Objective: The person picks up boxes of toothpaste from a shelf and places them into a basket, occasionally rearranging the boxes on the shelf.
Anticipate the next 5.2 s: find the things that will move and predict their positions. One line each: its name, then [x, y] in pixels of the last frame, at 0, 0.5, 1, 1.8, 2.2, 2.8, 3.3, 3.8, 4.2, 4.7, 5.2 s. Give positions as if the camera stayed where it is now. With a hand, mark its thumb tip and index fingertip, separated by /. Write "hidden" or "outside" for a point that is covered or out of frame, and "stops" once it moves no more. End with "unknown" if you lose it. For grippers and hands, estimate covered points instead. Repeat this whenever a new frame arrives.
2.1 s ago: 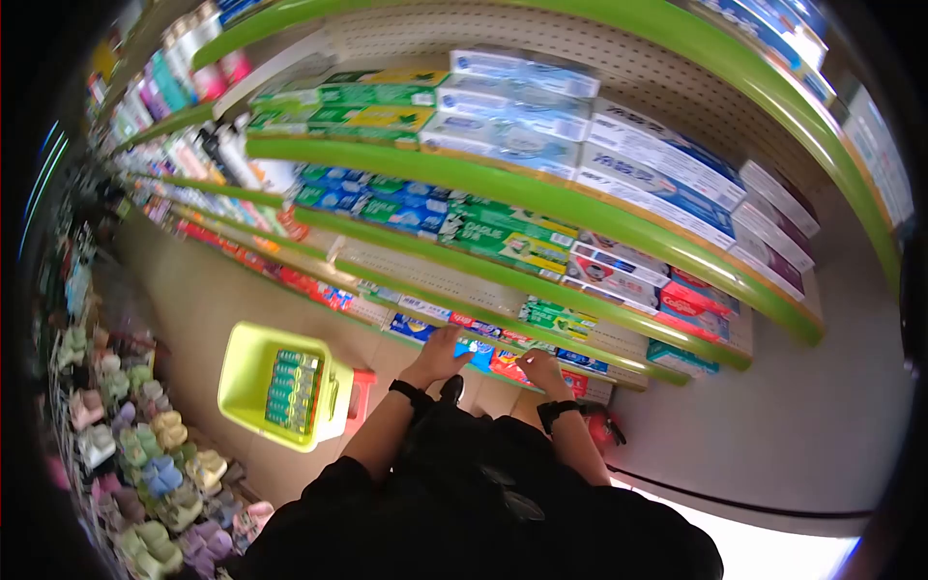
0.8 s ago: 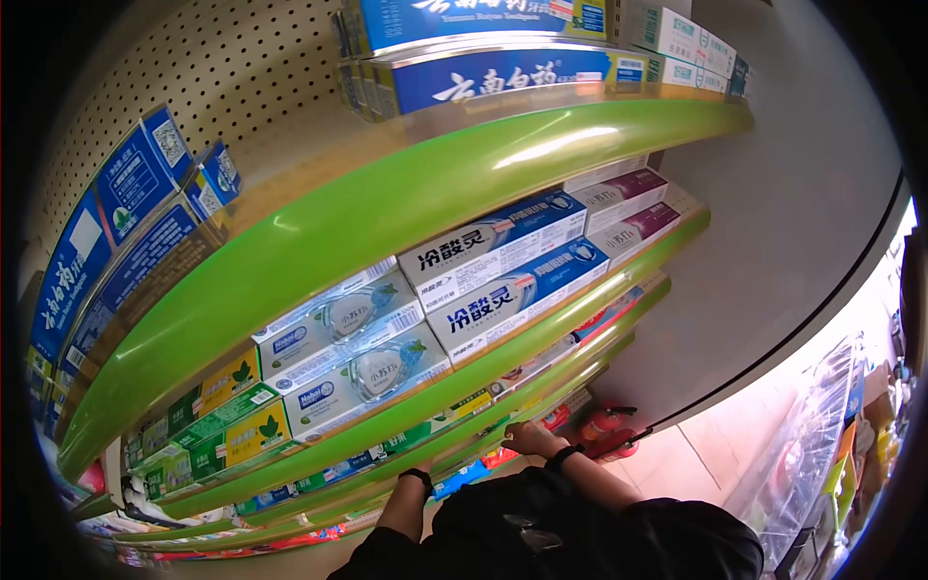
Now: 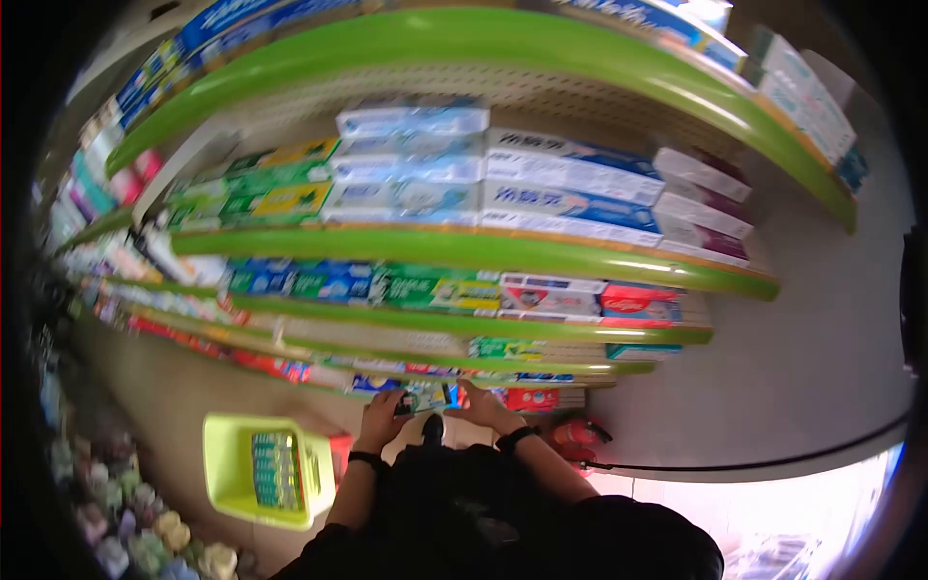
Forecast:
green toothpaste box: [428, 397] [388, 457] [350, 480] [251, 486] [267, 498] [269, 501] stops
left hand: [411, 418]/[403, 393] [383, 484]/[363, 467] [348, 502]/[329, 483] [261, 493]/[250, 478] [274, 496]/[267, 492] [277, 497]/[266, 497] [281, 493]/[280, 499] [305, 481]/[299, 485] [357, 438]/[351, 435] [441, 348]/[444, 326] [437, 345]/[439, 327]
right hand: [447, 415]/[458, 380] [407, 463]/[397, 434] [366, 487]/[353, 465] [267, 498]/[250, 473] [296, 495]/[301, 474] [307, 493]/[314, 474] [308, 480]/[313, 462] [325, 455]/[334, 436] [381, 424]/[389, 405] [471, 401]/[487, 389] [470, 401]/[486, 397]

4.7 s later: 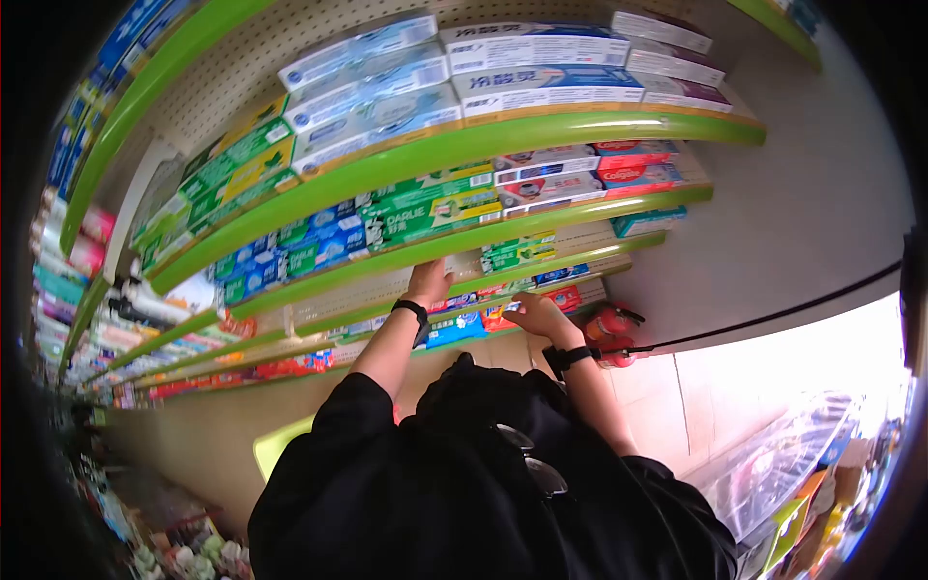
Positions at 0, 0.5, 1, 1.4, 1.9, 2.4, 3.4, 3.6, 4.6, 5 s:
green toothpaste box: hidden hidden hidden [429, 290] [476, 335] [487, 407] [387, 499] [340, 496] [312, 496] [317, 497]
left hand: [454, 274]/[450, 251] [449, 275]/[444, 256] [421, 287]/[414, 265] [417, 310]/[411, 285] [460, 361]/[449, 338] [476, 427]/[462, 408] [409, 507]/[386, 500] [362, 503]/[337, 501] [332, 491]/[327, 484] [339, 494]/[335, 488]
right hand: [504, 315]/[514, 298] [502, 316]/[516, 308] [468, 314]/[483, 300] [456, 308]/[474, 277] [500, 346]/[505, 316] [513, 406]/[503, 380] [411, 482]/[401, 470] [369, 481]/[359, 460] [369, 478]/[370, 451] [370, 475]/[367, 451]

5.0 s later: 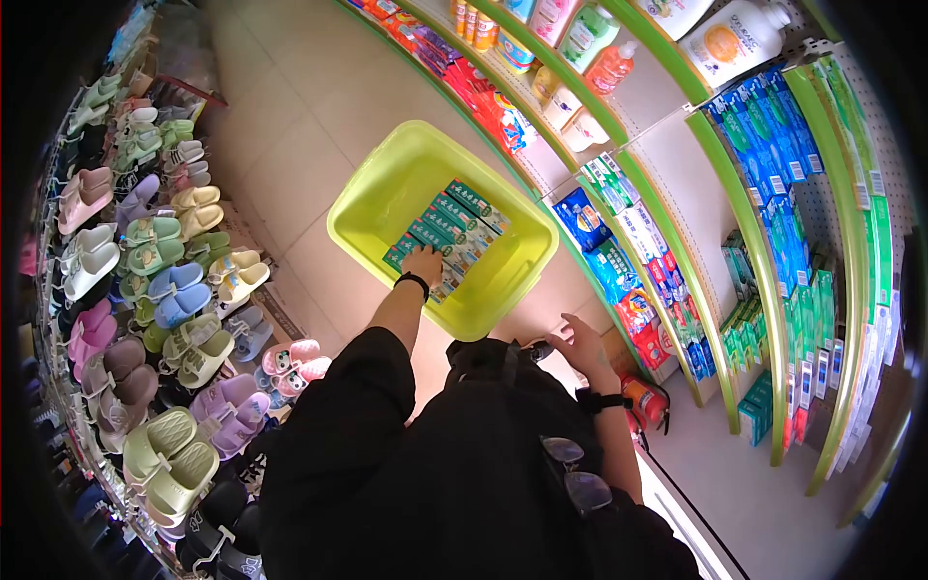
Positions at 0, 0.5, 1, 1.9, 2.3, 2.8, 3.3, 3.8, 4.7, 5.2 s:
green toothpaste box: hidden hidden hidden hidden hidden hidden hidden hidden [734, 304] [702, 371]
left hand: [435, 274]/[434, 260] [449, 277]/[439, 266] [512, 247]/[509, 250] [725, 297]/[723, 281] [772, 293]/[774, 276] [793, 283]/[793, 270] [819, 306]/[819, 293] [714, 290]/[708, 273] [726, 291]/[736, 274] [700, 370]/[701, 354]
right hand: [550, 339]/[566, 315] [569, 335]/[583, 316] [630, 350]/[638, 332] [706, 405]/[708, 401] [703, 400]/[702, 402] [704, 385]/[700, 386] [698, 381]/[691, 385] [708, 369]/[703, 372] [705, 371]/[701, 372] [713, 381]/[719, 371]

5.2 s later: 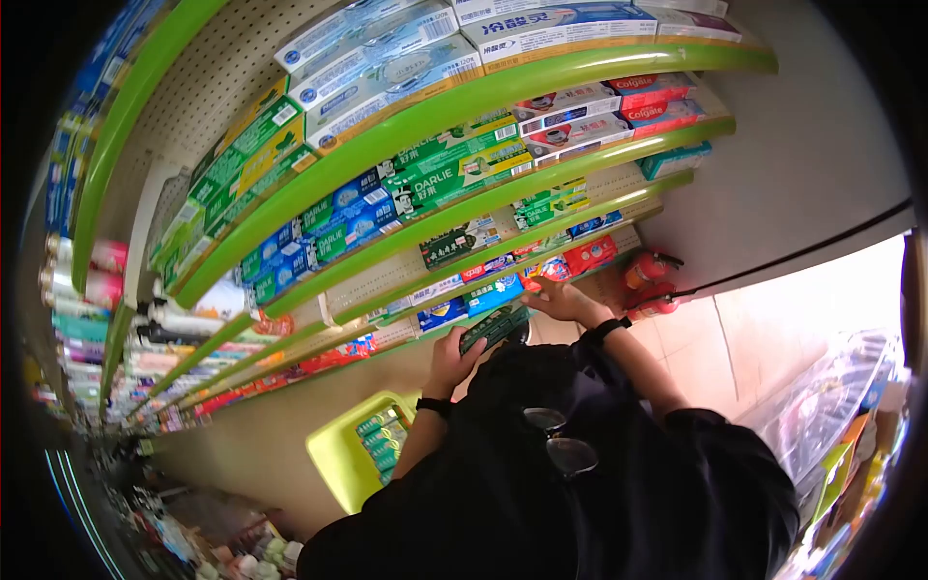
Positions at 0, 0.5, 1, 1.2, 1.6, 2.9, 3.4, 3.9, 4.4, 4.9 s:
green toothpaste box: [494, 325] [563, 338] [543, 346] [519, 362] [459, 397] [387, 452] [395, 464] stops
left hand: [483, 338]/[469, 330] [515, 358]/[471, 336] [497, 413]/[478, 404] [467, 432]/[451, 428] [440, 484]/[432, 485] [373, 458]/[372, 449] [396, 473]/[381, 456] [383, 469]/[391, 473] [405, 478]/[401, 484] [447, 431]/[439, 433]
right hand: [525, 298]/[533, 269] [586, 319]/[599, 318] [563, 327]/[582, 326] [525, 345]/[546, 337] [447, 385]/[472, 372] [444, 446]/[444, 426] [447, 448]/[447, 429] [437, 447]/[439, 426] [439, 434]/[442, 414] [488, 378]/[491, 356]

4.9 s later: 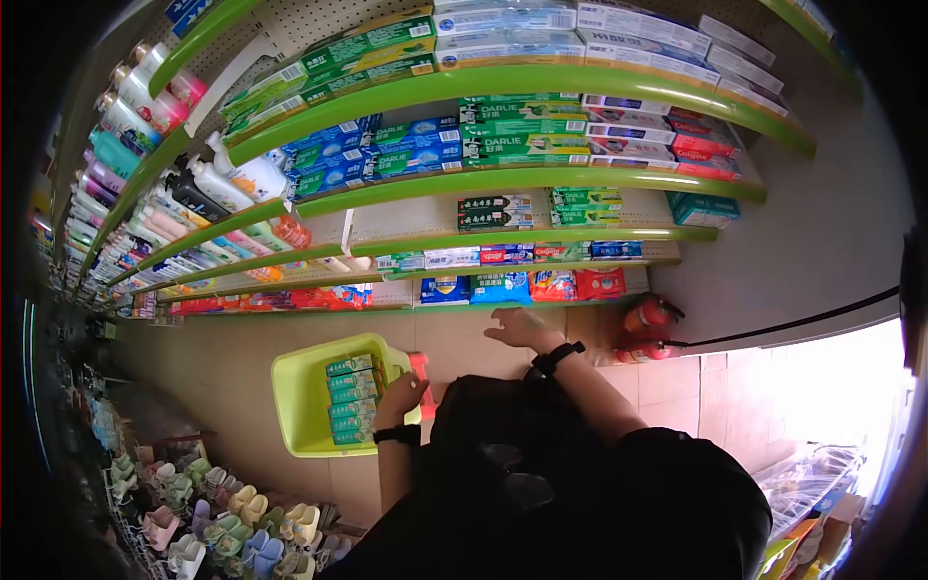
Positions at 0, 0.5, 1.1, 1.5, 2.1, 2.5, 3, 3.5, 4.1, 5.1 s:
green toothpaste box: [494, 204] [494, 204] [504, 222] [491, 230] [487, 224] [475, 277] [472, 342] [426, 400] [413, 391] [348, 389]
left hand: [425, 381]/[415, 383] [478, 321]/[461, 308] [471, 231]/[460, 213] [472, 223]/[469, 209] [454, 203]/[449, 201] [440, 261]/[444, 264] [434, 338]/[437, 337] [393, 418]/[393, 416] [371, 411]/[373, 407] [338, 391]/[337, 381]
right hand: [486, 337]/[493, 320] [548, 308]/[555, 298] [525, 231]/[536, 222] [506, 230]/[517, 223] [506, 223]/[516, 216] [557, 242]/[593, 224] [527, 299]/[553, 261] [474, 329]/[490, 284] [427, 388]/[415, 370] [405, 383]/[413, 361]

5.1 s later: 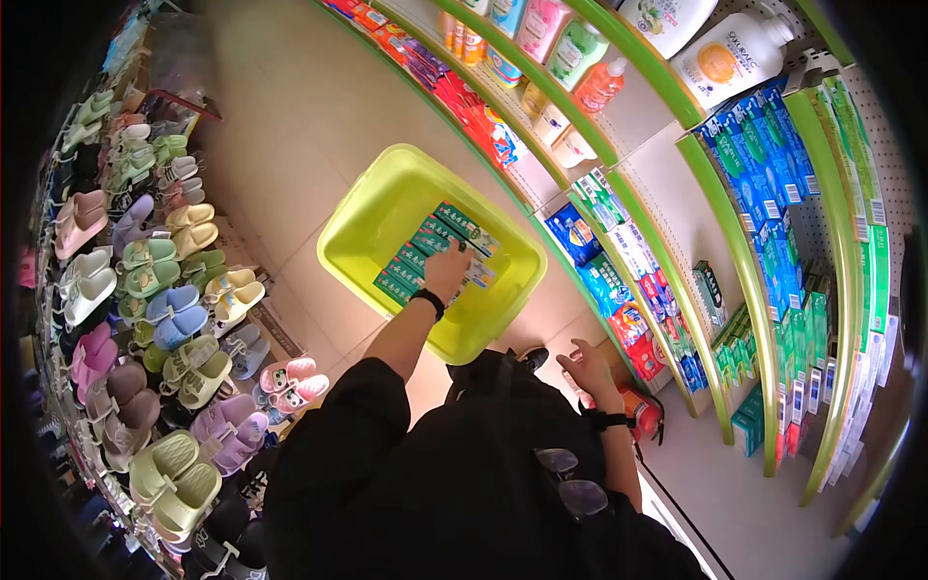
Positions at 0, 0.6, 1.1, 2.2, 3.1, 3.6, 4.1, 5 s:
green toothpaste box: [709, 293] [709, 293] [709, 293] [709, 293] [700, 323] [694, 342] [664, 338] [610, 399]
left hand: [461, 267]/[469, 256] [444, 264]/[450, 245] [458, 326]/[449, 325] [644, 351]/[642, 329] [706, 299]/[714, 287] [696, 333]/[716, 330] [660, 341]/[676, 326] [598, 427]/[611, 405]
right hand: [558, 359]/[573, 340] [559, 361]/[572, 349] [559, 356]/[570, 339] [668, 393]/[674, 380] [689, 403]/[682, 407] [712, 381]/[706, 379] [698, 373]/[695, 373] [640, 416]/[638, 417]

